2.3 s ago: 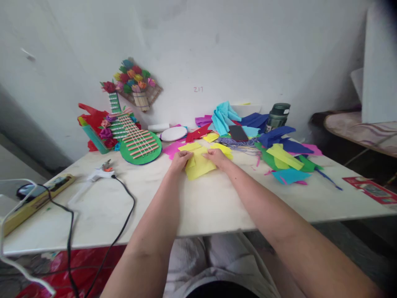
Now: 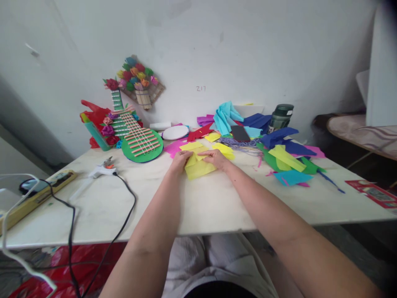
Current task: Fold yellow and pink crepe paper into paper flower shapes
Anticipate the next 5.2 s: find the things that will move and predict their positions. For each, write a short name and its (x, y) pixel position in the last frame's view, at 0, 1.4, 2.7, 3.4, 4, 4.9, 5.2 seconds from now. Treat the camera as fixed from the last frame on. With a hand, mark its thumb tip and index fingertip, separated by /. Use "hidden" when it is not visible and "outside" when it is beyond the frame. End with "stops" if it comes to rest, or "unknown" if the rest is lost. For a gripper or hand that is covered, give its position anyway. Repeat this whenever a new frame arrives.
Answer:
left hand: (194, 153)/(193, 156) (198, 154)/(193, 157) (201, 158)/(199, 159) (200, 152)/(194, 160) (200, 151)/(195, 159) (196, 148)/(192, 156) (190, 145)/(190, 151)
right hand: (203, 159)/(197, 155) (201, 155)/(208, 160) (202, 156)/(205, 160) (201, 157)/(209, 161) (201, 157)/(209, 161) (202, 153)/(203, 156) (201, 153)/(200, 154)

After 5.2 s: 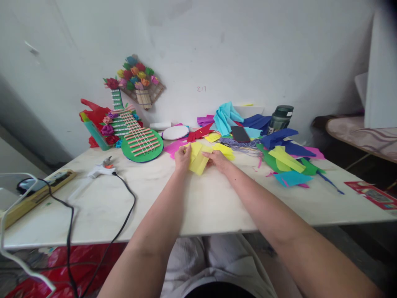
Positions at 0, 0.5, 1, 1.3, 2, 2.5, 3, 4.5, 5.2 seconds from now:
folded yellow crepe paper sheet: (198, 160) (200, 163) (201, 159) (203, 159) (203, 160) (202, 160) (201, 159) (204, 163) (205, 166)
left hand: (190, 145)/(190, 152) (196, 148)/(192, 157) (192, 146)/(189, 155) (194, 147)/(192, 155) (196, 148)/(194, 154) (195, 148)/(193, 155) (194, 148)/(193, 152) (200, 149)/(198, 156) (203, 152)/(201, 158)
right hand: (201, 153)/(200, 154) (201, 159)/(201, 156) (197, 160)/(197, 157) (197, 161)/(199, 156) (202, 152)/(206, 156) (202, 152)/(205, 155) (203, 151)/(202, 153) (204, 152)/(203, 143) (204, 153)/(202, 151)

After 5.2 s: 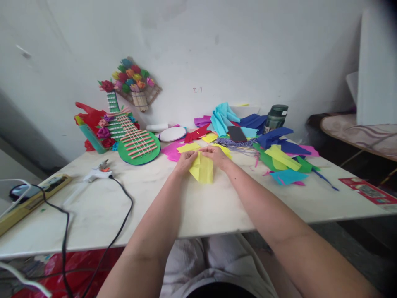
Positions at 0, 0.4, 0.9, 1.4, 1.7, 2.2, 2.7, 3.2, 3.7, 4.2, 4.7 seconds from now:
folded yellow crepe paper sheet: (202, 167) (202, 168) (203, 168) (203, 169) (202, 165) (199, 160) stops
left hand: (200, 152)/(198, 159) (200, 154)/(199, 159) (200, 153)/(198, 161) (201, 155)/(199, 160) (200, 154)/(197, 159) (193, 150)/(191, 155) (192, 151)/(190, 155) (190, 151)/(189, 155) (187, 149)/(188, 154) (195, 152)/(190, 157) (196, 152)/(192, 157)

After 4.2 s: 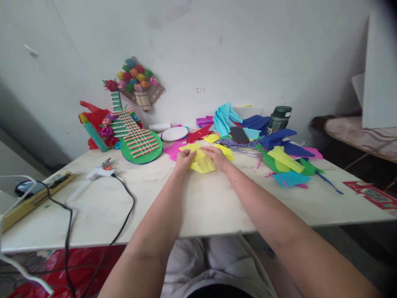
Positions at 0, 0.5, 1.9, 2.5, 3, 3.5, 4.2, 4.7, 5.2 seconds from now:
folded yellow crepe paper sheet: (202, 161) (202, 162) (202, 165) (203, 166) (204, 167) (202, 164) (194, 155) (196, 152) (197, 156)
left hand: (197, 152)/(193, 157) (198, 152)/(194, 157) (199, 152)/(195, 156) (200, 152)/(196, 155) (201, 152)/(197, 156) (198, 151)/(194, 157) (183, 146)/(180, 155) (186, 147)/(183, 149) (193, 150)/(191, 154)
right hand: (203, 151)/(199, 149) (203, 153)/(204, 157) (201, 155)/(203, 159) (202, 155)/(204, 159) (202, 155)/(205, 159) (201, 156)/(204, 159) (202, 149)/(200, 156) (200, 154)/(201, 156) (202, 154)/(205, 157)

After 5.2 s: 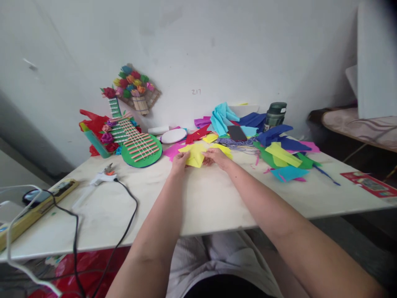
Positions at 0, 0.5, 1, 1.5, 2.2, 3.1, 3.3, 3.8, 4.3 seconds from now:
folded yellow crepe paper sheet: (196, 156) (198, 159) (199, 158) (202, 161) (202, 162) (201, 162) (201, 162) stops
left hand: (192, 151)/(190, 155) (195, 154)/(194, 159) (194, 154)/(192, 157) (195, 157)/(193, 158) stops

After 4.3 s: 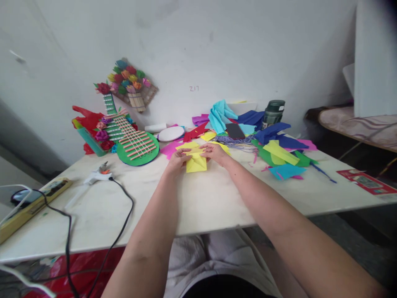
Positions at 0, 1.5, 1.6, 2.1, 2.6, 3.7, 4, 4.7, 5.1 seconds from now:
left hand: (193, 157)/(191, 151) (190, 149)/(191, 152) (192, 150)/(193, 153) (194, 154)/(195, 153) stops
right hand: (199, 156)/(198, 149) (198, 154)/(196, 149) (197, 154)/(196, 149) (200, 146)/(199, 152) (200, 152)/(203, 155) (202, 154)/(203, 155) (202, 148)/(202, 156) (197, 158)/(200, 159) (197, 157)/(202, 158)

